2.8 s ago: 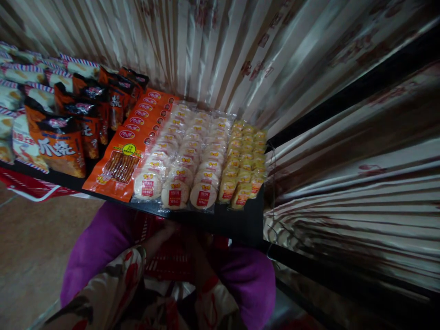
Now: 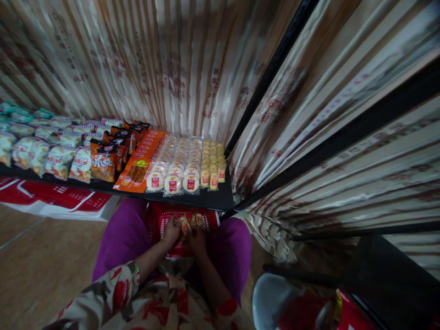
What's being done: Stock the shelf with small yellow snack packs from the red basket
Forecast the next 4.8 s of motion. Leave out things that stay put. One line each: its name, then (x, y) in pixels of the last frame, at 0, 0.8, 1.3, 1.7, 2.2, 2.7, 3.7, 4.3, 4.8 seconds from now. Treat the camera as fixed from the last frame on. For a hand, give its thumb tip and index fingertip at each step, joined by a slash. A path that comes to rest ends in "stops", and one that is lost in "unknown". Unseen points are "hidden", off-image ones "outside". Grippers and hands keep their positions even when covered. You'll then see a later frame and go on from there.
small yellow snack pack: (186, 225) (195, 222) (203, 216) (210, 209) (219, 198) (224, 191) (225, 179) stops
left hand: (180, 223)/(180, 217) (190, 220)/(191, 214) (199, 215)/(200, 208) (206, 208)/(205, 201) (213, 204)/(215, 196) (217, 198)/(219, 191) (222, 191)/(223, 184) (217, 190)/(221, 186) (216, 191)/(220, 187)
right hand: (189, 231)/(189, 229) (194, 229)/(196, 225) (200, 224)/(204, 218) (208, 216)/(212, 210) (217, 205)/(220, 199) unknown

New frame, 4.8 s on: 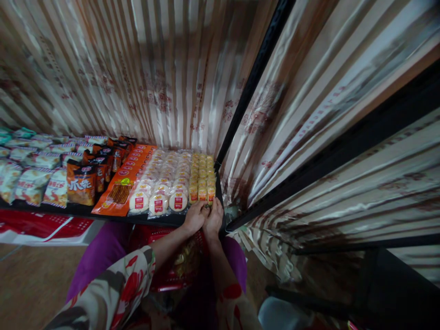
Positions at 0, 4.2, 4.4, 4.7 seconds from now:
left hand: (204, 209)/(209, 204) (161, 251)/(167, 242) unknown

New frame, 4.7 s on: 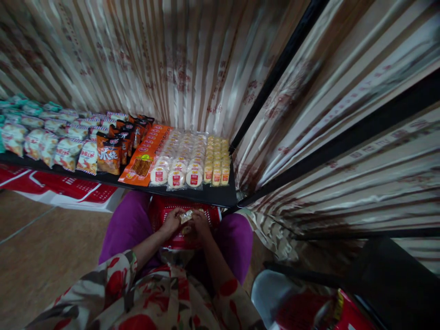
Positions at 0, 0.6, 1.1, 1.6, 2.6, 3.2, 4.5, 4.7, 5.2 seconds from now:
small yellow snack pack: (186, 216) (193, 217) (197, 218) (201, 217) (203, 214) (205, 211) (211, 200) (213, 196) (218, 189)
left hand: (181, 220)/(186, 214) (184, 220)/(193, 216) (189, 219)/(197, 218) (197, 225)/(201, 219) (202, 218)/(204, 213) (205, 204)/(204, 207) (213, 188)/(208, 197) (214, 191)/(210, 195) (217, 188)/(218, 185)
right hand: (192, 214)/(192, 212) (198, 215)/(201, 213) (203, 213)/(206, 210) (206, 211)/(208, 209) (207, 208)/(207, 210) (210, 205)/(208, 214) (209, 203)/(213, 196) (211, 201)/(214, 194) (218, 195)/(221, 187)

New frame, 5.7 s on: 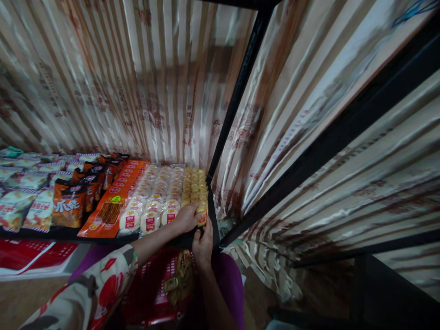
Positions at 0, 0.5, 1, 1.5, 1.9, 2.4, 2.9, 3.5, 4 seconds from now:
small yellow snack pack: (201, 214) (205, 207) (206, 189) (208, 175) (211, 173) (212, 174) (211, 177) stops
left hand: (200, 214)/(203, 209) (204, 206)/(205, 198) (205, 189)/(206, 182) (207, 175)/(211, 169) (210, 172)/(213, 166) (211, 174)/(214, 170) (211, 177)/(211, 174) stops
right hand: (200, 232)/(207, 217) (201, 223)/(212, 212) (201, 217)/(210, 207) (205, 204)/(213, 195) (203, 203)/(210, 195) stops

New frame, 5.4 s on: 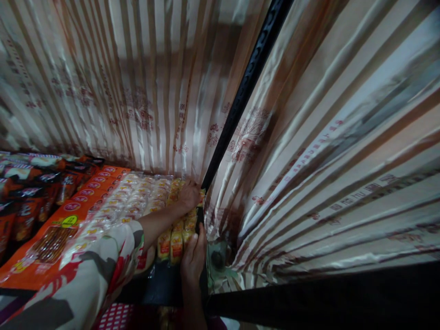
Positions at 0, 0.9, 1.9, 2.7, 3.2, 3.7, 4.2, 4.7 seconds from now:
small yellow snack pack: (164, 246) hidden hidden hidden (164, 247) (162, 246) (166, 229) (196, 203)
left hand: (198, 194)/(200, 190) (177, 258)/(184, 247) (181, 256)/(189, 240) (161, 255)/(165, 236) (158, 251)/(164, 234) (155, 247)/(159, 241) (161, 226)/(169, 214) (190, 201)/(200, 193)
right hand: (195, 238)/(201, 225) (190, 250)/(198, 234) (186, 260)/(193, 245) (186, 257)/(191, 243) (183, 257)/(192, 242) stops

